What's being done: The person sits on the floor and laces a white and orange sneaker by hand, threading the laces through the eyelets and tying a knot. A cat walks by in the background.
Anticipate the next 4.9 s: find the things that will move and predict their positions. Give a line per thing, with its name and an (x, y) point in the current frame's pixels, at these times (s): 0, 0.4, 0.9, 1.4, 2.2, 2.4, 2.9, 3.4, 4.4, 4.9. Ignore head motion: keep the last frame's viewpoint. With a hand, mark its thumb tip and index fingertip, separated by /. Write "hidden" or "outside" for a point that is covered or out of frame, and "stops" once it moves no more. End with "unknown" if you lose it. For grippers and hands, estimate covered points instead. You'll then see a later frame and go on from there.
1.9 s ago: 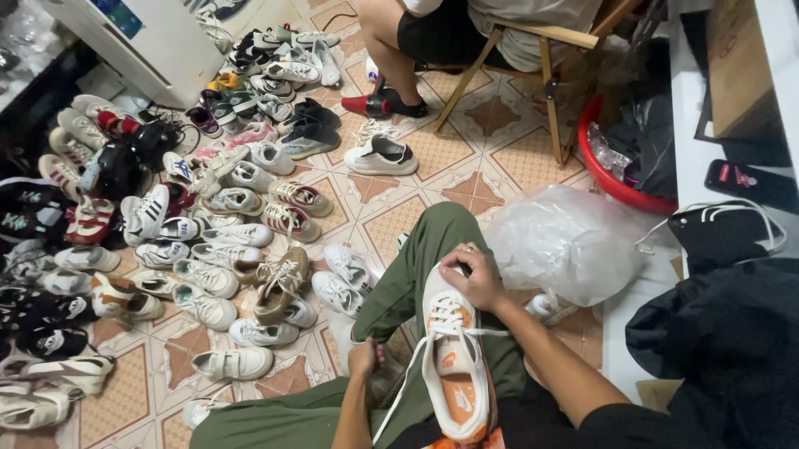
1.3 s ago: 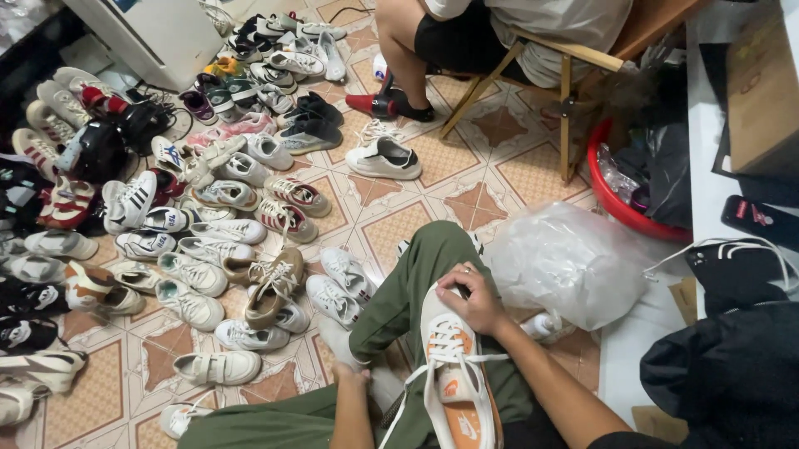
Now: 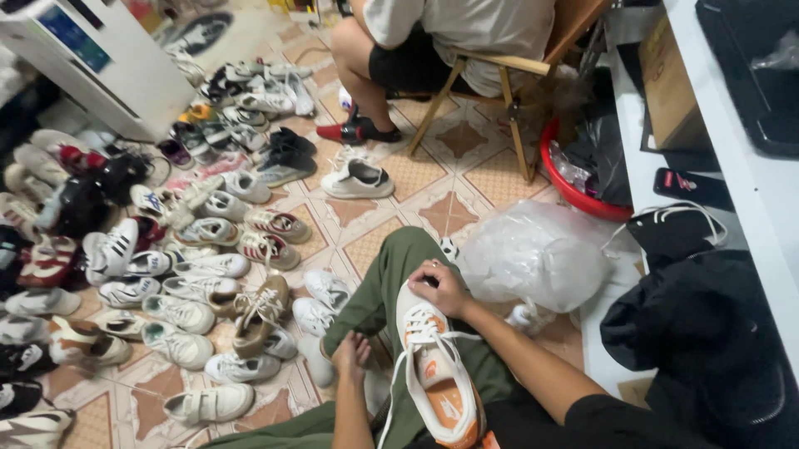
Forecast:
white and orange sneaker: (433, 362) (429, 366) (422, 372) (425, 374) (419, 377) (420, 377) (433, 368) (433, 368) (433, 368) (430, 361)
white shoelace: (423, 332) (423, 332) (406, 341) (407, 345) (402, 350) (403, 350) (426, 341) (425, 337) (419, 344) (410, 335)
left hand: (351, 331)/(355, 334) (371, 320)/(371, 324) (365, 317)/(370, 327) (389, 369)/(398, 375) (384, 379)/(386, 395) (384, 379)/(386, 394) (396, 379)/(402, 399) (344, 400)/(349, 424) outside (391, 389)/(397, 397)
right hand: (413, 287)/(413, 287) (404, 288)/(403, 287) (418, 310)/(420, 311) (432, 350)/(448, 363) (434, 336)/(450, 350) (436, 335)/(452, 347) (460, 343)/(477, 355) (519, 290)/(531, 309) (712, 217)/(669, 272) (423, 335)/(415, 338)

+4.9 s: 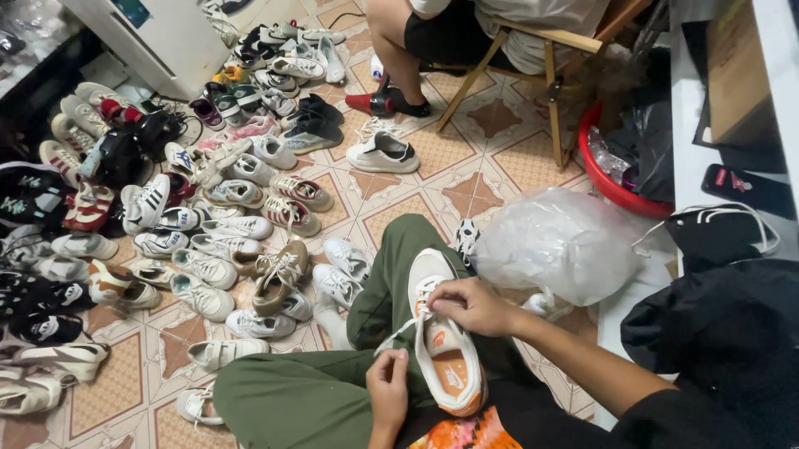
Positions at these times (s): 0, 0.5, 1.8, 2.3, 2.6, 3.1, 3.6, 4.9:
white and orange sneaker: (443, 332) (441, 330) (438, 321) (425, 311) (430, 312) (437, 307) (439, 302) (448, 326)
left hand: (403, 356)/(409, 364) (390, 350)/(397, 355) (404, 349)/(404, 354) (419, 333)/(407, 326) (427, 332)/(415, 323) (424, 332)/(419, 315) (426, 332)/(418, 316) (367, 337)/(369, 332)
right hand: (439, 306)/(431, 309) (436, 311)/(429, 311) (454, 278)/(443, 270) unknown

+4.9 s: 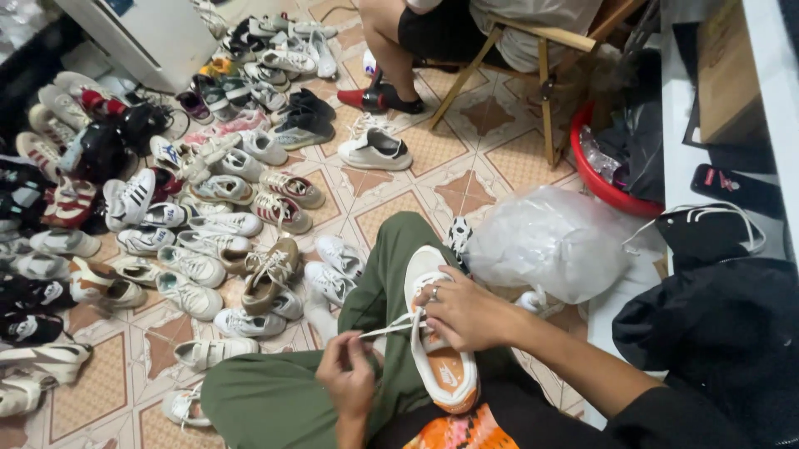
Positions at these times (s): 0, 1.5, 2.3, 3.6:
white and orange sneaker: (438, 331) (444, 332) (438, 327) (429, 311)
white shoelace: (413, 317) (414, 311) (429, 300) (408, 295)
left hand: (356, 340)/(358, 335) (239, 418)/(243, 418) (404, 320)/(408, 329) outside
right hand: (434, 324)/(430, 320) (442, 326)/(436, 314) (444, 334)/(451, 305) (453, 318)/(456, 308)

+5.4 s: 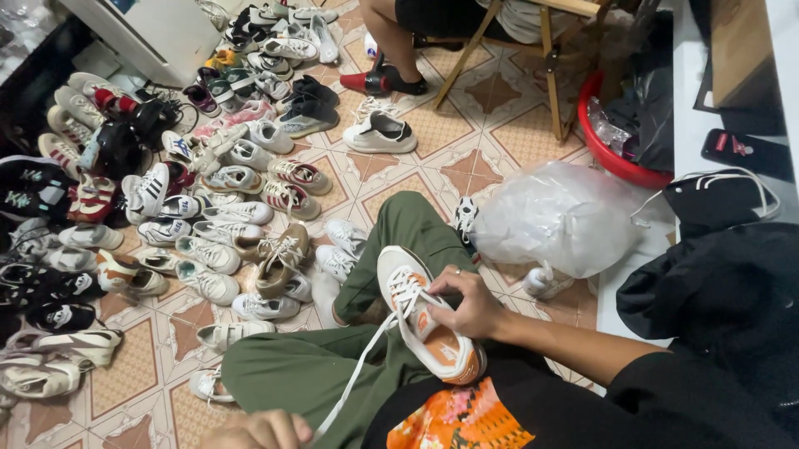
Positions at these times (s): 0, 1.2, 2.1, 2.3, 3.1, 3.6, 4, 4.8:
white and orange sneaker: (427, 314) (421, 287) (414, 282) (413, 282) (421, 293) (424, 301) (425, 288) (427, 291)
white shoelace: (404, 297) (409, 272) (404, 264) (402, 264) (415, 272) (423, 278) (426, 271) (433, 277)
left hand: outside (428, 298)/(425, 298) (427, 285)/(423, 281) (424, 282)/(422, 283) (431, 285)/(428, 289) (420, 293)/(426, 303) (416, 286)/(421, 293) (413, 289)/(421, 298)
right hand: (432, 308)/(434, 298) (451, 283)/(449, 277) (443, 285)/(437, 270) (436, 287)/(436, 270) (436, 264)/(437, 272) (477, 216)/(472, 225) (510, 182)/(508, 189) (567, 163)/(562, 170)

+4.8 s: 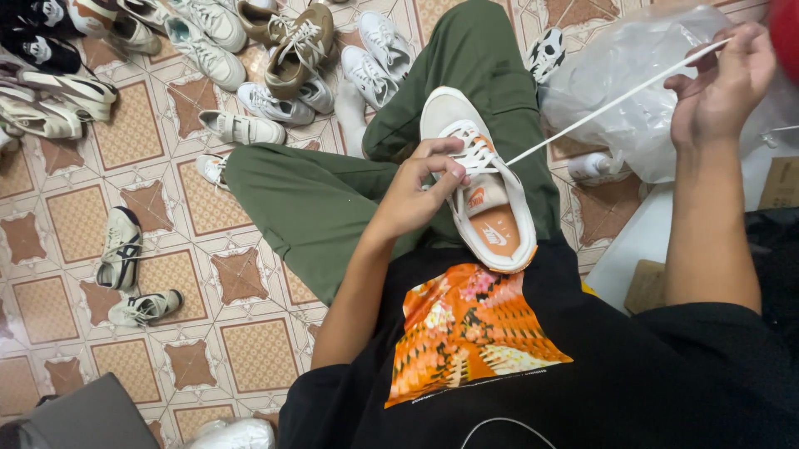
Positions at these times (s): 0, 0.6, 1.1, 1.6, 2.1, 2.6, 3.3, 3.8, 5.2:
white and orange sneaker: (476, 180) (474, 185) (472, 181) (494, 178) (486, 183) (476, 192) (475, 193) (475, 188) (487, 180)
white shoelace: (474, 152) (470, 159) (463, 152) (500, 160) (497, 164) (491, 171) (470, 163) (469, 159) (484, 147)
left hand: (459, 174)/(464, 185) (473, 203)/(462, 178) (455, 198)/(444, 200) (467, 196)/(459, 186) (461, 197)/(455, 185) (452, 201)/(440, 191) (447, 203)/(443, 190) (448, 203)/(443, 186) (451, 181)/(460, 172)
right hand: (749, 28)/(729, 36) (795, 26)/(766, 37) outside (743, 73)/(736, 68) outside (555, 198)/(541, 180) (470, 210)/(476, 209) (467, 201)/(469, 202) (470, 188)/(477, 188)

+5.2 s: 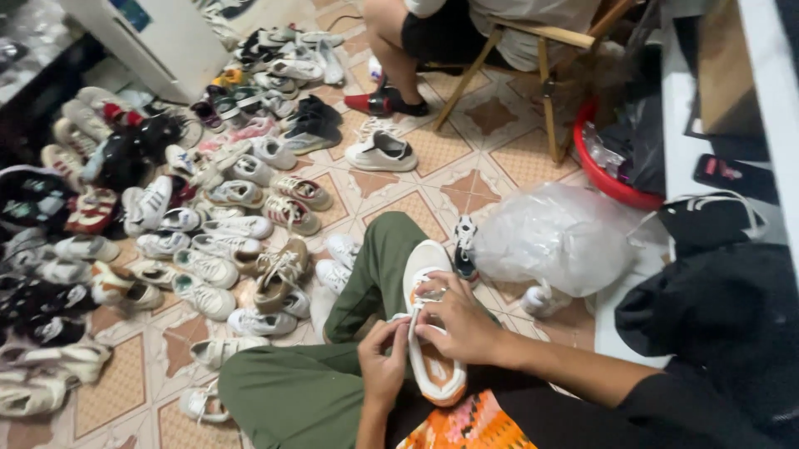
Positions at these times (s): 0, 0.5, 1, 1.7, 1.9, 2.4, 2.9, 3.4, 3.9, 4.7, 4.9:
white shoelace: (422, 297) (423, 310) (419, 312) (423, 317) (425, 318) (431, 315) (425, 304) (418, 305) (403, 305) (392, 296) (402, 301)
left hand: (407, 330)/(412, 321) (397, 329)/(401, 328) (368, 314)/(373, 318) (280, 331)/(283, 330) (266, 341)/(271, 340) (267, 346)/(272, 344) (407, 320)/(409, 316) (379, 333)/(377, 351) outside outside/(304, 391) (386, 378)/(384, 366)
right hand: (421, 331)/(426, 329) (432, 334)/(441, 336) (440, 333)/(448, 335) (439, 341)/(446, 337) (441, 344)/(449, 336) (440, 338)/(439, 310) (434, 348)/(456, 316) (435, 345)/(454, 317) (431, 344)/(443, 321) stops

